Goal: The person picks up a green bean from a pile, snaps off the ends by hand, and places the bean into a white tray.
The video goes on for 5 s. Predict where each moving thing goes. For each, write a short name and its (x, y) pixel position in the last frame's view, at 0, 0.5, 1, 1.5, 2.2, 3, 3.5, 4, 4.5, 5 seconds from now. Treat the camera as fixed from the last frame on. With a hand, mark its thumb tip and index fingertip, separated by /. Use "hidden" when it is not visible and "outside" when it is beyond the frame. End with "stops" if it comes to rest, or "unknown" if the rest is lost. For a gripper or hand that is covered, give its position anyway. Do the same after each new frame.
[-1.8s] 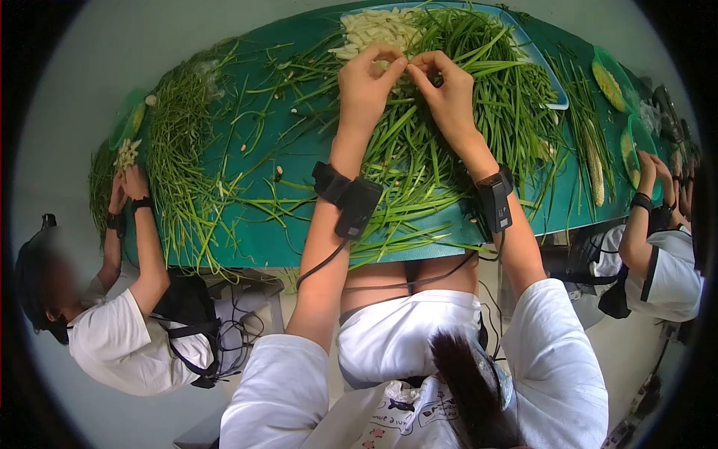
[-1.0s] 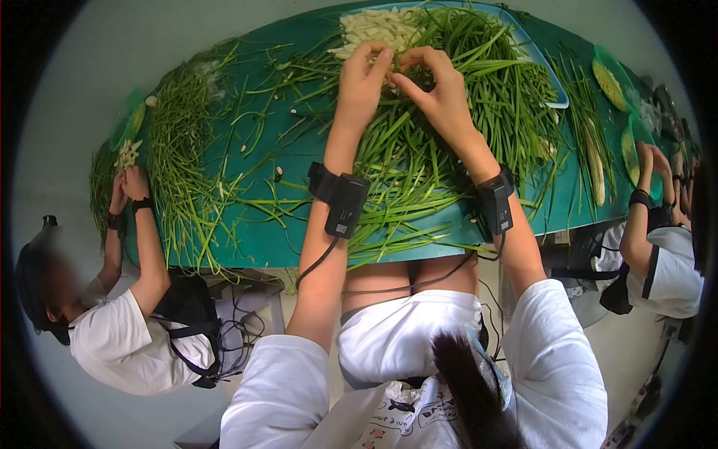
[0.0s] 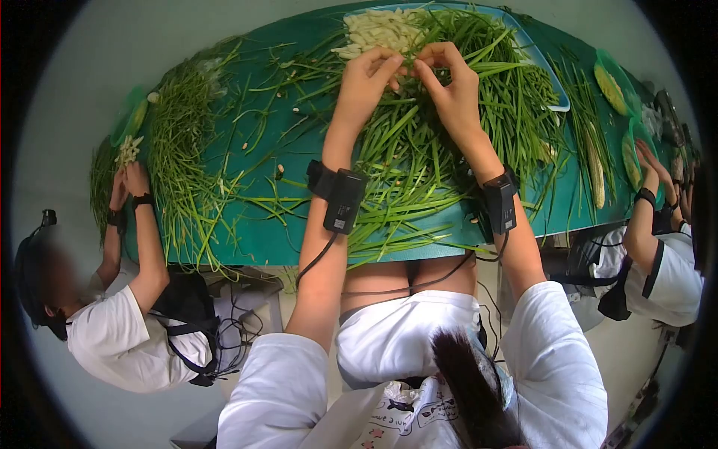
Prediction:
right hand: (419, 64)/(424, 55) (423, 65)/(420, 56) (417, 69)/(421, 60) (416, 68)/(417, 60) (414, 68)/(416, 64) (416, 67)/(416, 58) (414, 70)/(415, 62) (407, 72)/(413, 71) (413, 69)/(414, 62) (416, 68)/(417, 58)

